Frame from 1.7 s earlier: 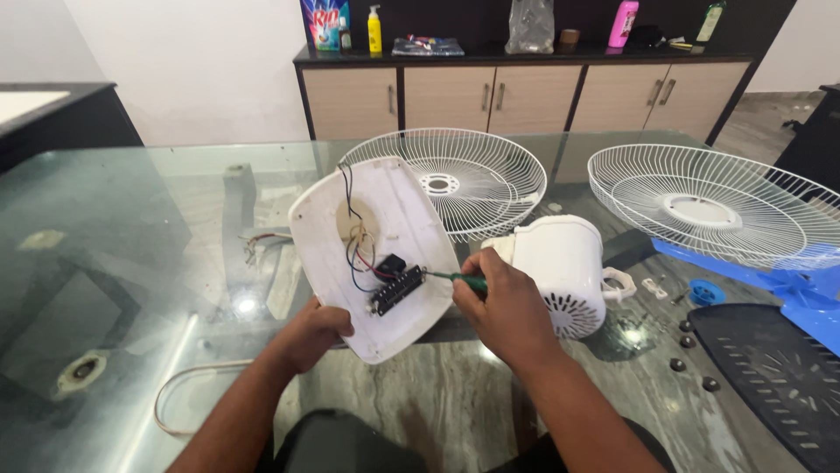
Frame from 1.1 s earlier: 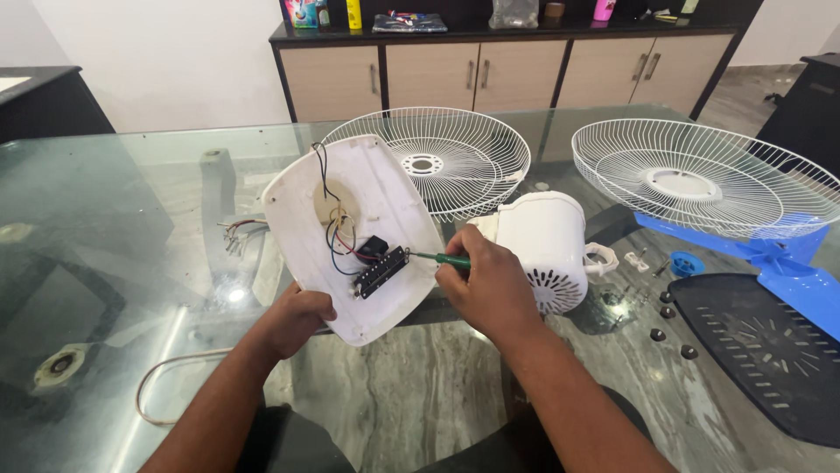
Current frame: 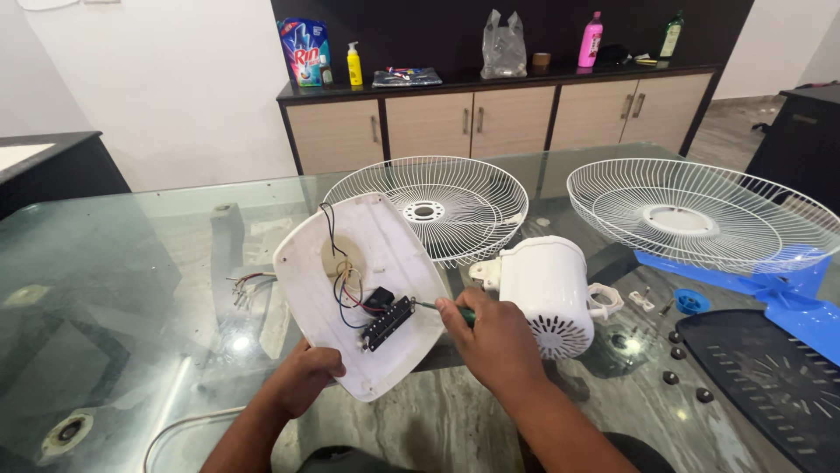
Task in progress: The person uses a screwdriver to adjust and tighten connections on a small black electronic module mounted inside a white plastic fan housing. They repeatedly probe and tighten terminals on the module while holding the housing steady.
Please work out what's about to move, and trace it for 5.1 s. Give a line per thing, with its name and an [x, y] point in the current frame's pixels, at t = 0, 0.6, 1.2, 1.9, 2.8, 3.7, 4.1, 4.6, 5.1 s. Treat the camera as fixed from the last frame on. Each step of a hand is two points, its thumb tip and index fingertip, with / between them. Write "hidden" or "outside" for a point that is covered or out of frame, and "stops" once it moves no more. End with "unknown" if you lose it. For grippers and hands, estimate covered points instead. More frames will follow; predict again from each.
white plastic fan base housing: [362, 294] [362, 298] [365, 299] [361, 298] [365, 296] [370, 309] [375, 309] stops
small black wired capacitor: [378, 301] [376, 303] [381, 304] [378, 305] [381, 303] [385, 317] stops
left hand: [333, 368]/[352, 351] [337, 368]/[355, 355] [340, 377]/[350, 365] [338, 369]/[356, 358] [342, 383]/[347, 375] [325, 372]/[364, 340] [332, 365]/[359, 340] [335, 363]/[354, 334] [338, 362]/[349, 329]

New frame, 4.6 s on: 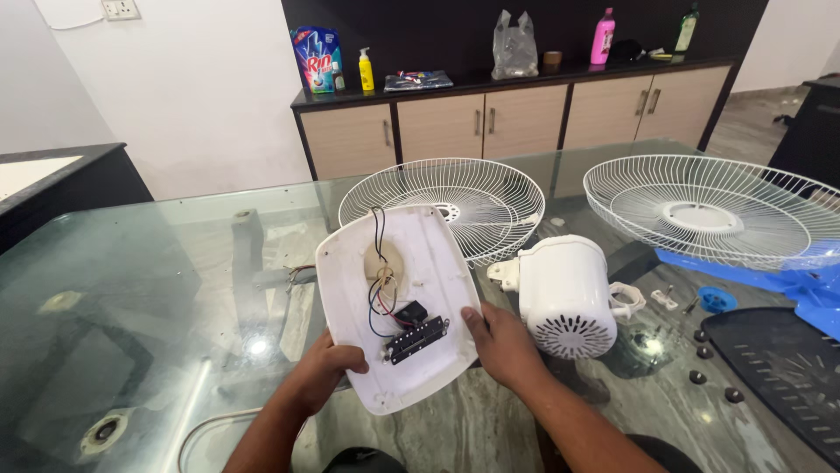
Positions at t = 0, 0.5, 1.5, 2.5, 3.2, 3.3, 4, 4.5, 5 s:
white plastic fan base housing: [398, 306] [399, 308] [397, 307] [397, 309] [382, 303] [377, 301] [382, 293] [391, 297] [393, 299]
left hand: [359, 363]/[376, 334] [362, 362]/[371, 329] [364, 366]/[385, 337] [370, 361]/[392, 338] [357, 339]/[368, 321] [353, 337]/[362, 329] [371, 344]/[377, 335] stops
right hand: [467, 310]/[469, 318] [467, 310]/[468, 312] [468, 311]/[474, 324] [465, 311]/[472, 325] [473, 299]/[476, 280] [474, 299]/[477, 283] [473, 309]/[476, 296] [483, 297]/[484, 302] [484, 302]/[483, 297]

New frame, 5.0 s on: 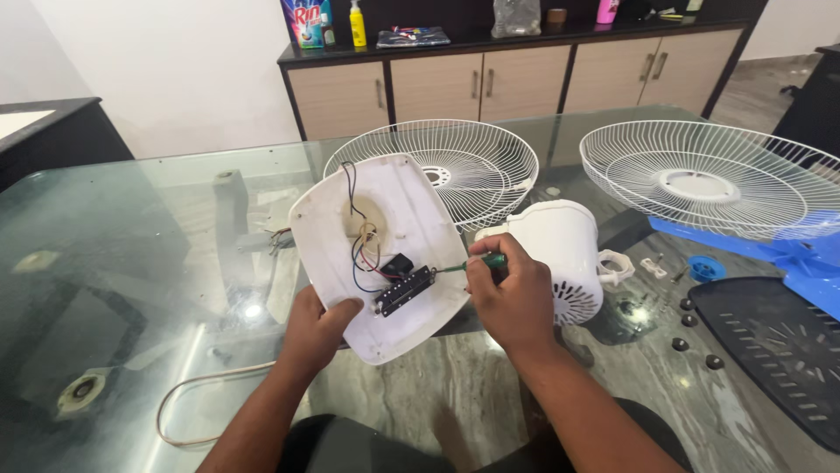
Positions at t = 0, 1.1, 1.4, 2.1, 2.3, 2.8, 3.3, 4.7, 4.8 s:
left hand: [356, 305]/[366, 292] [353, 302]/[366, 287] [355, 303]/[368, 288] [355, 316]/[365, 294] [354, 317]/[356, 299] stops
right hand: [472, 259]/[472, 254] [474, 255]/[473, 259] [473, 256]/[472, 260] [458, 264]/[467, 270] [458, 259]/[472, 268] [454, 271]/[462, 261] [454, 282]/[469, 262] [455, 279]/[471, 265] [452, 274]/[467, 260]

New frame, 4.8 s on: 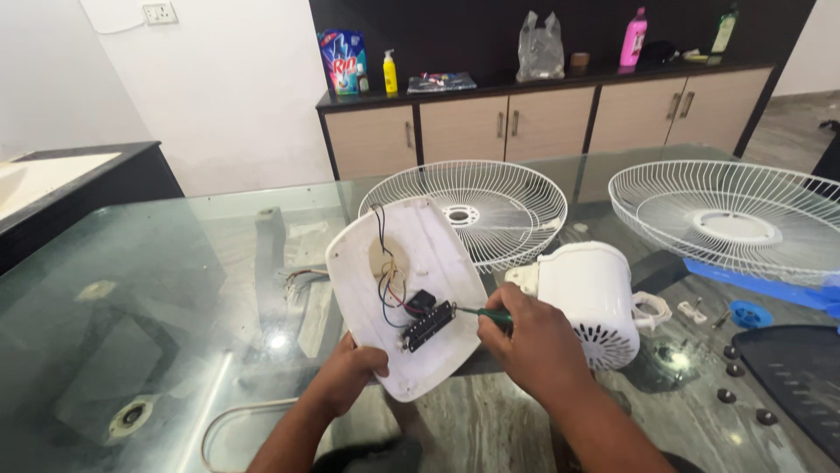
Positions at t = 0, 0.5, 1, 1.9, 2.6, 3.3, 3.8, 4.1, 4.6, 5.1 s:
green-handled screwdriver: [490, 314] [491, 314] [490, 313] [490, 310] [500, 313] [497, 317] [494, 315] [495, 313] [451, 415] [465, 436]
left hand: [382, 365]/[396, 341] [380, 366]/[393, 345] [380, 364]/[394, 345] [378, 365]/[391, 344] [372, 376]/[380, 371] [375, 367]/[387, 357] [377, 366]/[391, 349] [378, 365]/[392, 350] [371, 365]/[391, 334] [378, 344]/[382, 317]
right hand: [480, 320]/[495, 306] [483, 313]/[499, 320] [475, 312]/[492, 316] [485, 317]/[502, 303] [490, 314]/[506, 311] [485, 310]/[502, 321] [481, 310]/[498, 318] [489, 310]/[497, 313] [467, 419]/[460, 403] [451, 412]/[462, 404]

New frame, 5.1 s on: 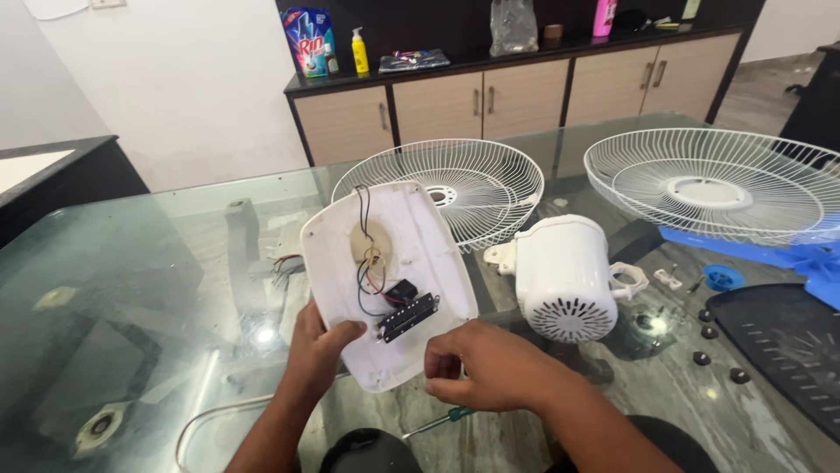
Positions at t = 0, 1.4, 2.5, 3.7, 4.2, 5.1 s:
white plastic fan base housing: [388, 284] [380, 283] [368, 291] [373, 289] stops
small black wired capacitor: [400, 293] [398, 296] [383, 287] [383, 287] [381, 285] [389, 283]
left hand: [357, 329]/[360, 302] [397, 315]/[397, 279] [397, 292]/[380, 267] [395, 293]/[388, 278] [397, 301]/[386, 277] [384, 304]/[393, 271]
right hand: [434, 392]/[444, 383] [424, 341]/[413, 297] [413, 358]/[407, 289] [416, 358]/[407, 305] [638, 264]/[636, 250] [670, 318]/[668, 308]

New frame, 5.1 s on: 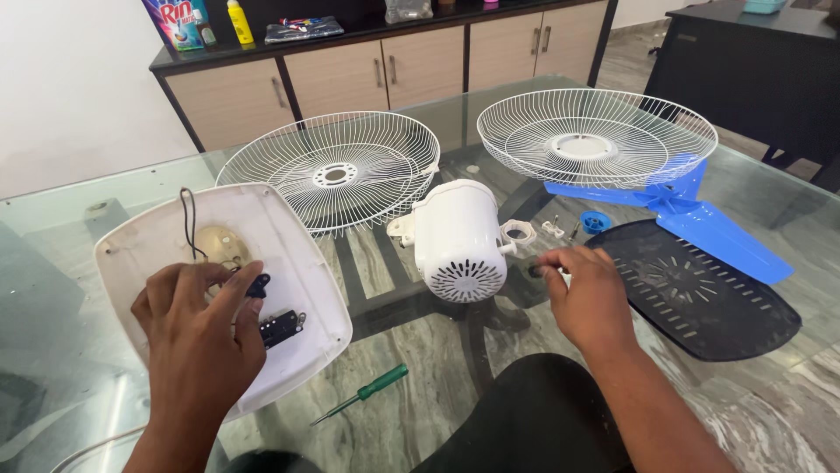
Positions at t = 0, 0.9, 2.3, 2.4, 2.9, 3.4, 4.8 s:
white plastic fan base housing: [223, 300] [207, 300] [202, 289] [202, 289] [202, 289] [202, 289] [234, 284]
left hand: [255, 308]/[259, 270] [257, 306]/[238, 265] [251, 304]/[230, 270] [249, 304]/[230, 269] [248, 304]/[233, 275] [183, 293]/[121, 259] [172, 285]/[189, 299]
right hand: [544, 270]/[542, 261] [336, 231]/[330, 207] [263, 290]/[265, 275] [263, 293]/[264, 278] [259, 293]/[259, 284] [277, 292]/[278, 283] [281, 288]/[284, 276]

